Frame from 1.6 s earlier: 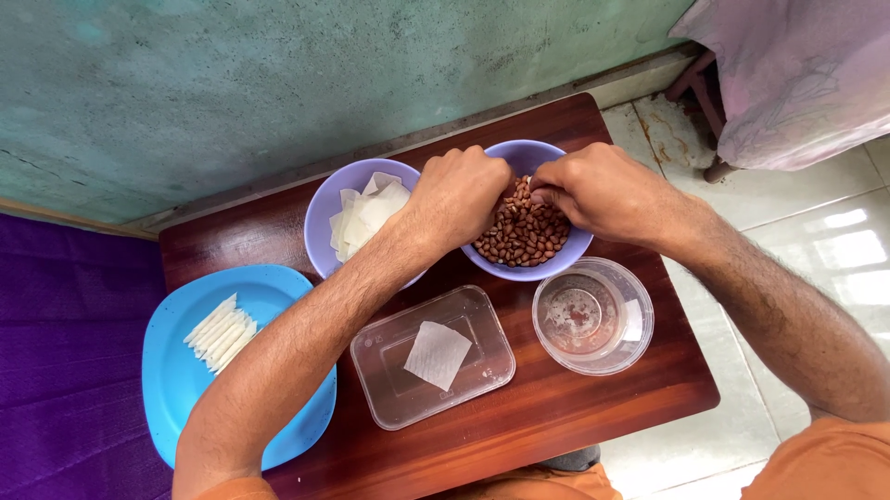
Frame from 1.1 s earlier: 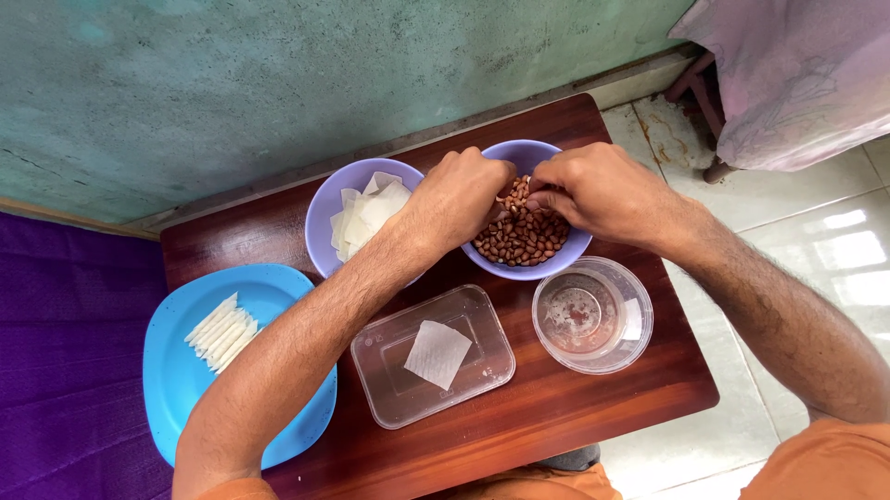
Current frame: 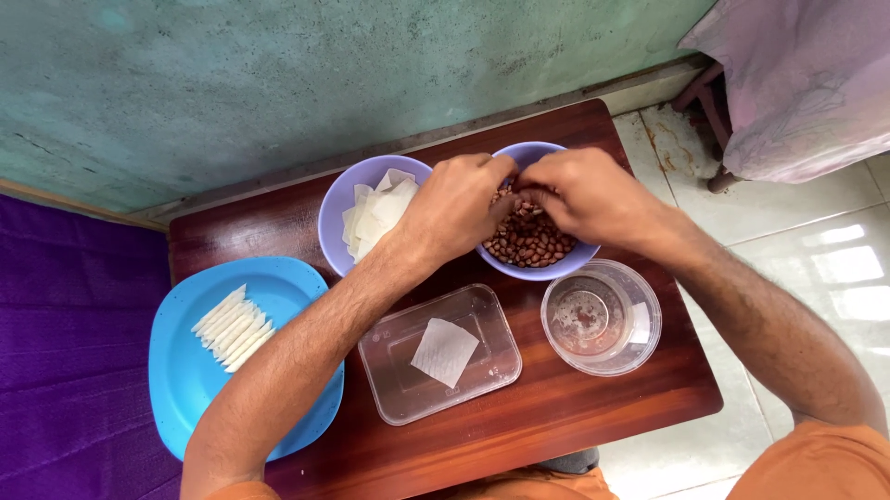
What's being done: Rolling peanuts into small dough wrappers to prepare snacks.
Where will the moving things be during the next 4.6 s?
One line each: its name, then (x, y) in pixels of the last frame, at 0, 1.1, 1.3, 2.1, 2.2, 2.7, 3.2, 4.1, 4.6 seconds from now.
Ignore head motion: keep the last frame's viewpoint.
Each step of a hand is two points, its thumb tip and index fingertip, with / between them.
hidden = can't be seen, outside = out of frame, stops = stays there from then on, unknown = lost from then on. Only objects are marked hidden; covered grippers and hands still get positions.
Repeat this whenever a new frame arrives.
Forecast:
small white dough wrapper: (445, 351) (445, 351) (440, 344) (435, 329) stops
left hand: (507, 199)/(503, 178) (414, 386)/(408, 384) (422, 387)/(415, 375) (412, 365)/(408, 361) (412, 364)/(408, 359) (414, 366)/(411, 365) (411, 368)/(411, 366) (415, 364)/(412, 362) (416, 362)/(414, 360)
right hand: (533, 196)/(533, 194) (424, 382)/(419, 379) (433, 370)/(426, 364) (430, 361)/(425, 359) stops

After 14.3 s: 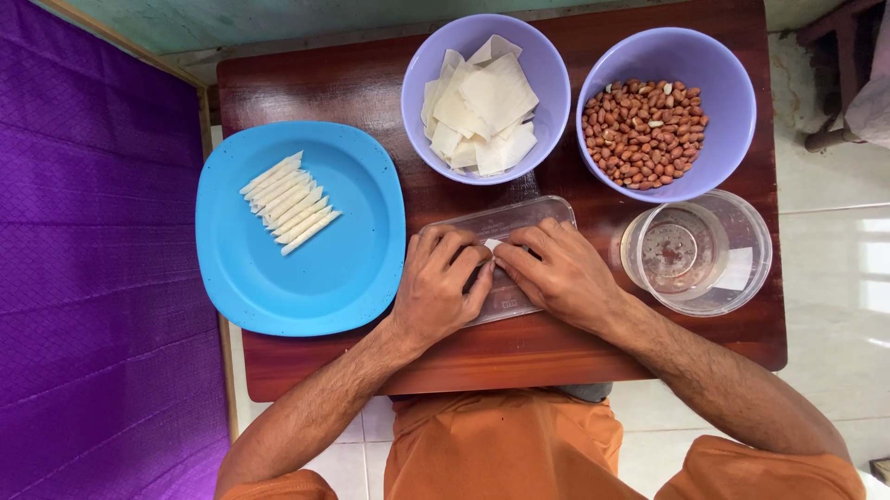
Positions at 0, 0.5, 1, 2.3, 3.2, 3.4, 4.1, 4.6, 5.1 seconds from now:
small white dough wrapper: (492, 249) (491, 255) (492, 252) (518, 264) (512, 280) (507, 263) (503, 247) stops
left hand: (490, 257)/(489, 256) (490, 258)/(488, 254) (489, 256)/(487, 255) (498, 283)/(490, 278) (533, 300)/(534, 285) (516, 279)/(515, 270) (522, 266)/(514, 254) (523, 259)/(524, 243) (523, 265)/(521, 251)
right hand: (505, 257)/(499, 249) (504, 259)/(500, 252) (503, 259)/(498, 252) (535, 269)/(539, 266) (540, 293)/(545, 286) (531, 288)/(542, 249) (515, 262)/(525, 248) (530, 247)/(542, 227) (525, 249)/(539, 223)

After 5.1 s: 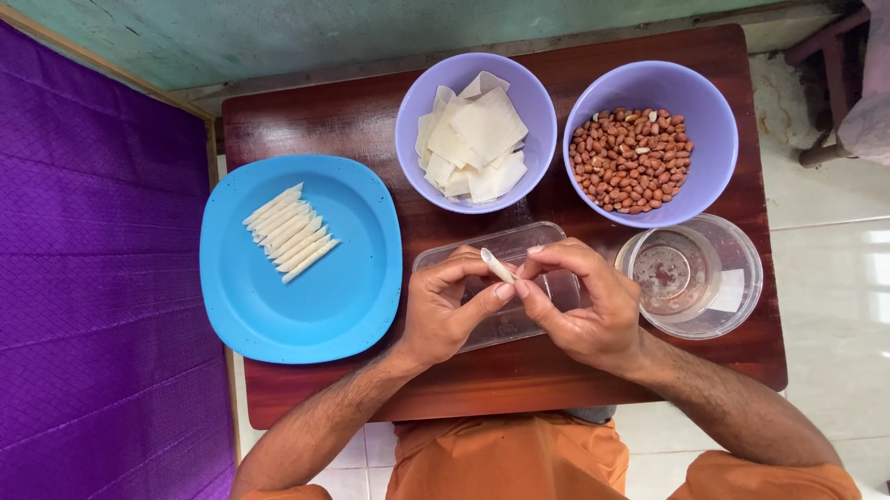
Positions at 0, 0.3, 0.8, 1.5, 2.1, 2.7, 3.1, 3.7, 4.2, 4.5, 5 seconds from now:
small white dough wrapper: (499, 268) (492, 264) (489, 282) stops
left hand: (516, 291)/(514, 277) (510, 287)/(502, 276) (520, 300)/(508, 281) (511, 302)/(491, 261) (513, 300)/(491, 264) (514, 304)/(492, 266) (513, 305)/(493, 268) (513, 299)/(491, 267) (506, 298)/(485, 269) (498, 293)/(481, 260) (491, 293)/(483, 255)
right hand: (517, 276)/(529, 251) (515, 285)/(521, 262) (508, 289)/(510, 285) (507, 299)/(510, 295) (510, 294)/(518, 296) (514, 282)/(521, 288) (510, 288)/(519, 294) (508, 284)/(520, 287) (510, 282)/(518, 284) (506, 283)/(524, 269) (505, 288)/(540, 229)

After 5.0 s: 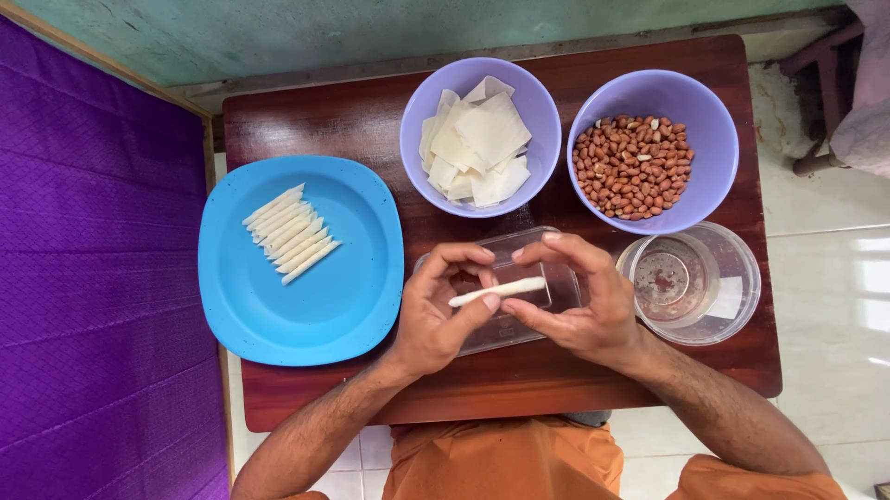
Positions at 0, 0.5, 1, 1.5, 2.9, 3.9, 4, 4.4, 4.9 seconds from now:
small white dough wrapper: (498, 292) (493, 285) (514, 279) (526, 277) (521, 277) (501, 276) (500, 279) (497, 286) (497, 271)
left hand: (498, 297)/(490, 258) (494, 289)/(483, 251) (496, 284)/(493, 264) (503, 289)/(498, 273) (505, 292)/(503, 283) (506, 292)/(506, 280) (506, 294)/(505, 284) (506, 305)/(500, 297) (509, 294)/(504, 279)
right hand: (511, 292)/(548, 233) (499, 304)/(532, 232) (504, 302)/(503, 271) (514, 292)/(509, 277) (509, 304)/(513, 296) (514, 290)/(520, 278) (513, 294)/(520, 279) (510, 302)/(510, 281) (509, 300)/(512, 272)

